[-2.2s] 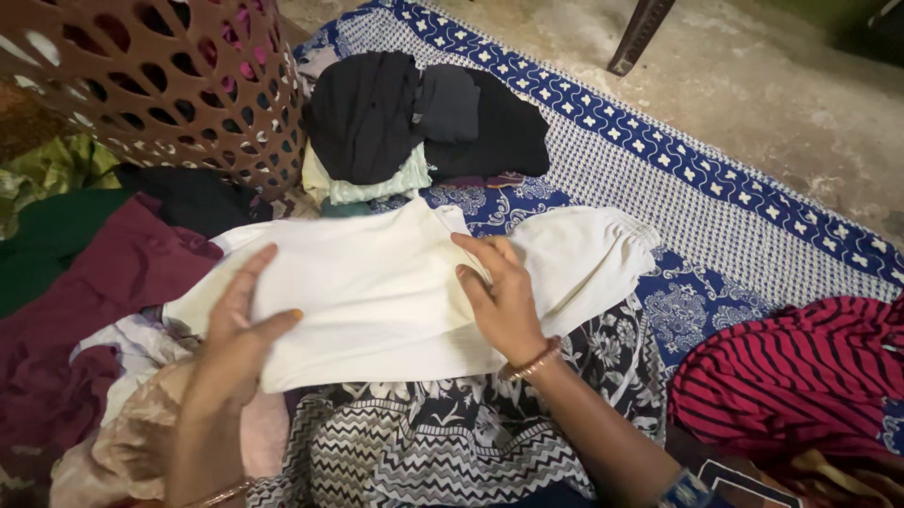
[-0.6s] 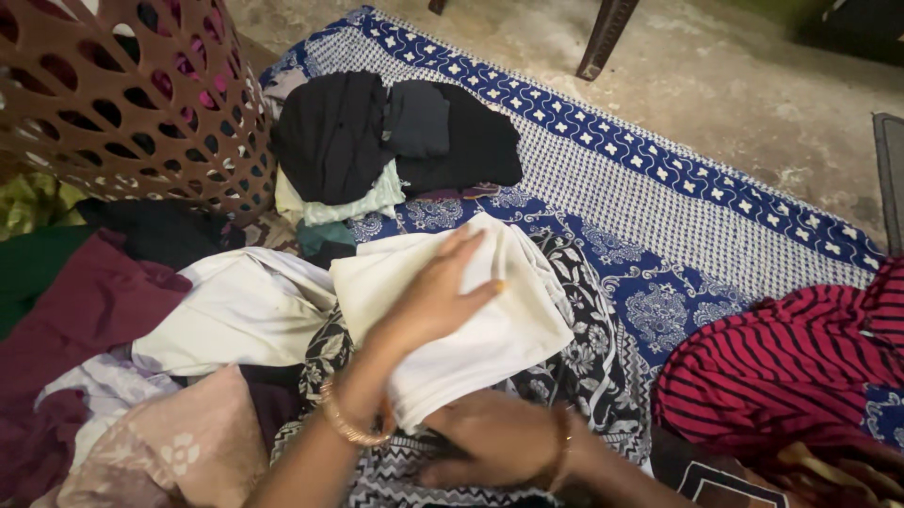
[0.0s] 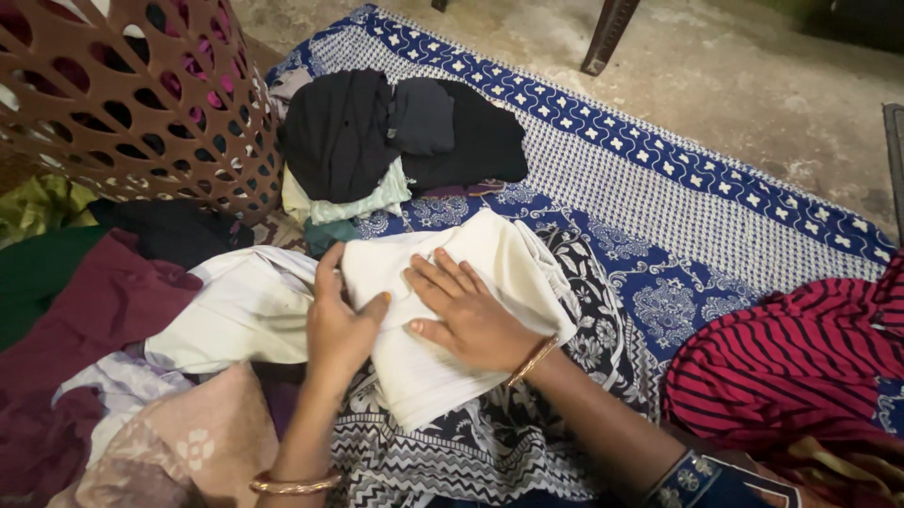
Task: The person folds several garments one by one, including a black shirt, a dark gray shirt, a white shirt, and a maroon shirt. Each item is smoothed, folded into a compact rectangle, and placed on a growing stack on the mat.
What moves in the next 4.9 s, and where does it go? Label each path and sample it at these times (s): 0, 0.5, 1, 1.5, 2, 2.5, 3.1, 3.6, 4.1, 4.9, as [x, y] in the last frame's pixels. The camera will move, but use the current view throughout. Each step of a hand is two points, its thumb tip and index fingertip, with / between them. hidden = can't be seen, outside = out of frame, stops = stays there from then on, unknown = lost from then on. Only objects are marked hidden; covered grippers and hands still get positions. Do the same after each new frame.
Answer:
white leggings-like garment: [449, 313] [466, 278] [450, 156] [410, 140] [365, 146] [344, 110] [348, 131] [340, 147] stops
maroon T-shirt: [78, 332] [78, 332] [78, 332] [78, 332] [78, 332] [78, 332] [78, 332] [78, 332] [78, 332] [78, 366]
left hand: [386, 294]/[342, 245] [455, 222]/[434, 160] [390, 198]/[384, 141] [373, 131]/[390, 128] [329, 141]/[292, 99] [348, 152]/[319, 96] [360, 180]/[342, 142] [338, 228]/[306, 182] [213, 318]/[162, 281] [225, 269]/[225, 250]
right hand: [415, 327]/[413, 269] [464, 240]/[424, 169] [452, 98]/[455, 70] [484, 49]/[439, 66] [399, 127]/[393, 110] [364, 146]/[365, 82] [379, 181]/[364, 135] [351, 226]/[335, 176] [288, 307]/[261, 258] [230, 286]/[214, 238]

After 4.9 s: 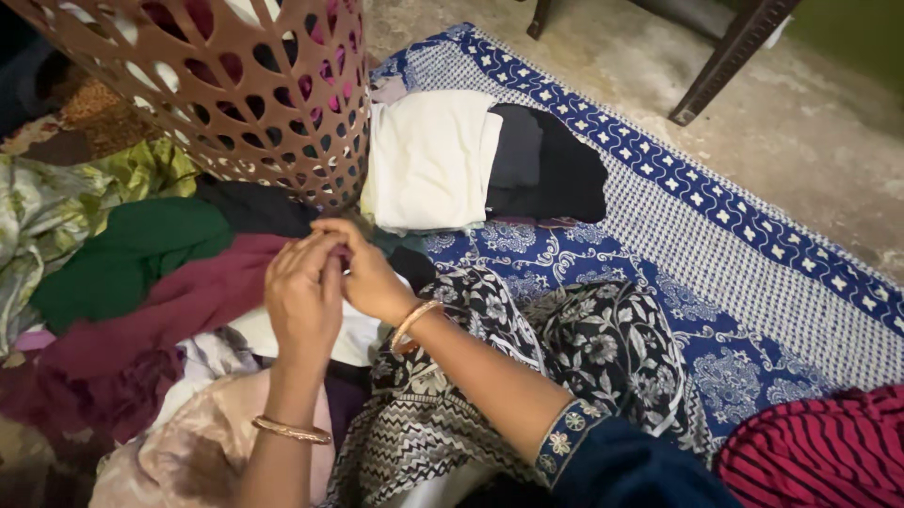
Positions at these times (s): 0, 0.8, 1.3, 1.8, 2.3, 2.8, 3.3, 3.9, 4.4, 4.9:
maroon T-shirt: [177, 310] [444, 237] [468, 292] [549, 274] [544, 261] [533, 270] [519, 273] [523, 242] [579, 250] [578, 252]
left hand: [333, 253]/[337, 235] [315, 298]/[298, 275] [456, 225]/[472, 229] [538, 220]/[537, 235] [533, 205]/[549, 209] [536, 231]/[543, 209] [518, 222]/[536, 205] [404, 180]/[396, 157] [564, 251]/[556, 226] [625, 205]/[616, 193]
right hand: [325, 267]/[320, 220] [636, 153]/[633, 149] [592, 225]/[604, 191] [611, 233]/[592, 230] [592, 242]/[606, 221] [604, 231]/[595, 238] [568, 264]/[582, 240] [708, 211]/[686, 217] [664, 204]/[659, 207] [602, 221]/[610, 178]

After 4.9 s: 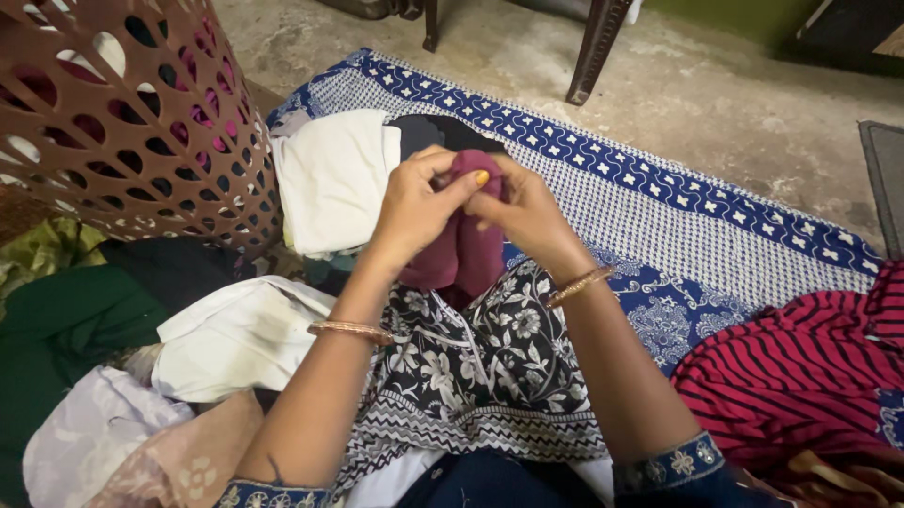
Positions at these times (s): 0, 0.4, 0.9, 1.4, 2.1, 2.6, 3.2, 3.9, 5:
maroon T-shirt: [463, 233] [478, 196] [466, 231] [482, 197] [431, 191] [448, 173] [443, 220] [424, 206] [446, 84]
left hand: [480, 179]/[473, 170] [446, 240]/[426, 213] [433, 175]/[446, 166] [432, 242]/[424, 222] [343, 174]/[319, 120] [284, 96]/[293, 91] [305, 84]/[324, 97] [423, 82]/[436, 89] unknown
right hand: [466, 197]/[466, 158] [525, 119]/[513, 123] [483, 198]/[493, 118] [532, 99]/[524, 95] [573, 130]/[574, 86] [617, 78]/[605, 67] [570, 75]/[554, 85] [443, 133]/[429, 104] outside

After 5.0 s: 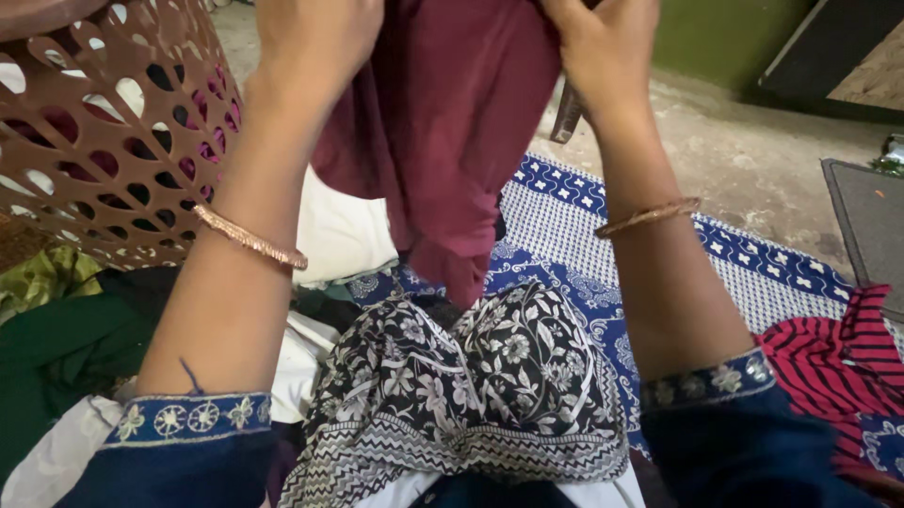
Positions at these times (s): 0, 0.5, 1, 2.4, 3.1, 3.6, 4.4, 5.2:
maroon T-shirt: [445, 127] [438, 150] [431, 170] [441, 140] [296, 354] [413, 348] [408, 344] [435, 288]

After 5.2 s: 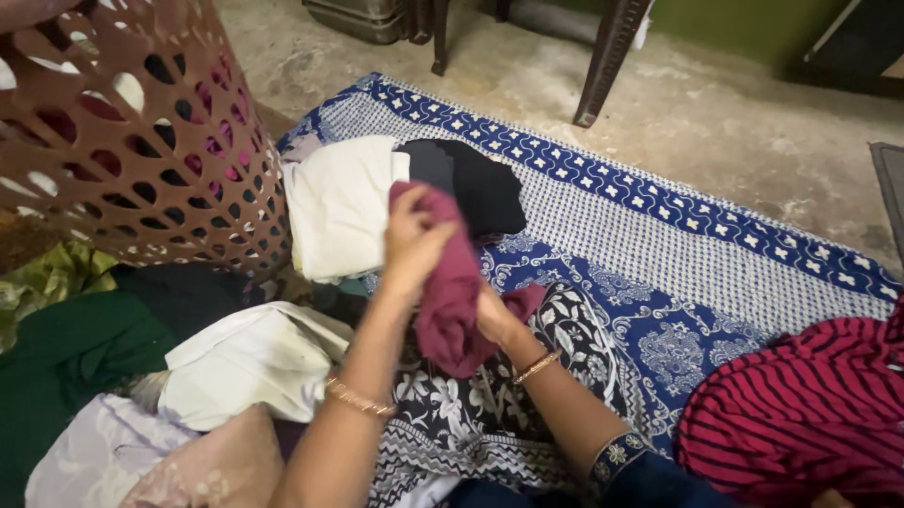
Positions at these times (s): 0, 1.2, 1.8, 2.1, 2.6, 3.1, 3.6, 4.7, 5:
maroon T-shirt: [449, 282] [386, 262] [400, 246] [431, 268] [451, 271] [440, 138] [432, 157] [423, 180] [423, 180]
left hand: [451, 226]/[428, 190] [356, 217]/[346, 202] [364, 209]/[382, 189] [377, 224]/[400, 212] [420, 266]/[412, 250] [409, 150]/[374, 124] [409, 206]/[393, 177] [261, 355]/[220, 329] [258, 395]/[202, 370]
right hand: [463, 259]/[441, 252] [422, 282]/[410, 267] [504, 221]/[452, 238] [516, 249]/[472, 239] [494, 259]/[485, 257] [487, 147]/[492, 126] [450, 197]/[459, 168] [315, 338]/[321, 297] [304, 373]/[300, 332]

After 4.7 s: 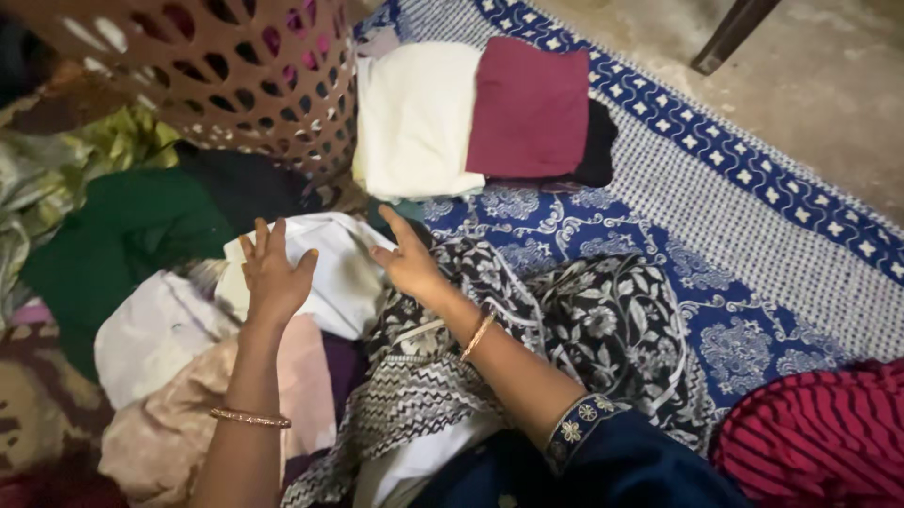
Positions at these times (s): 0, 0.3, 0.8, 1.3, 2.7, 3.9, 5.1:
off-white trousers: [328, 268] [312, 270] [314, 268] [350, 235] [481, 186] [541, 219] [526, 199]
left hand: [318, 255]/[282, 220] [310, 291]/[261, 255] [280, 267]/[272, 265] [374, 254]/[366, 234] [508, 91]/[480, 54] [526, 177]/[532, 156] [426, 112]/[437, 106]
right hand: [374, 251]/[385, 210] [358, 282]/[359, 241] [354, 291]/[358, 252] [382, 242]/[382, 220] [604, 129]/[630, 78] [620, 130]/[621, 104] [726, 131]/[709, 118]

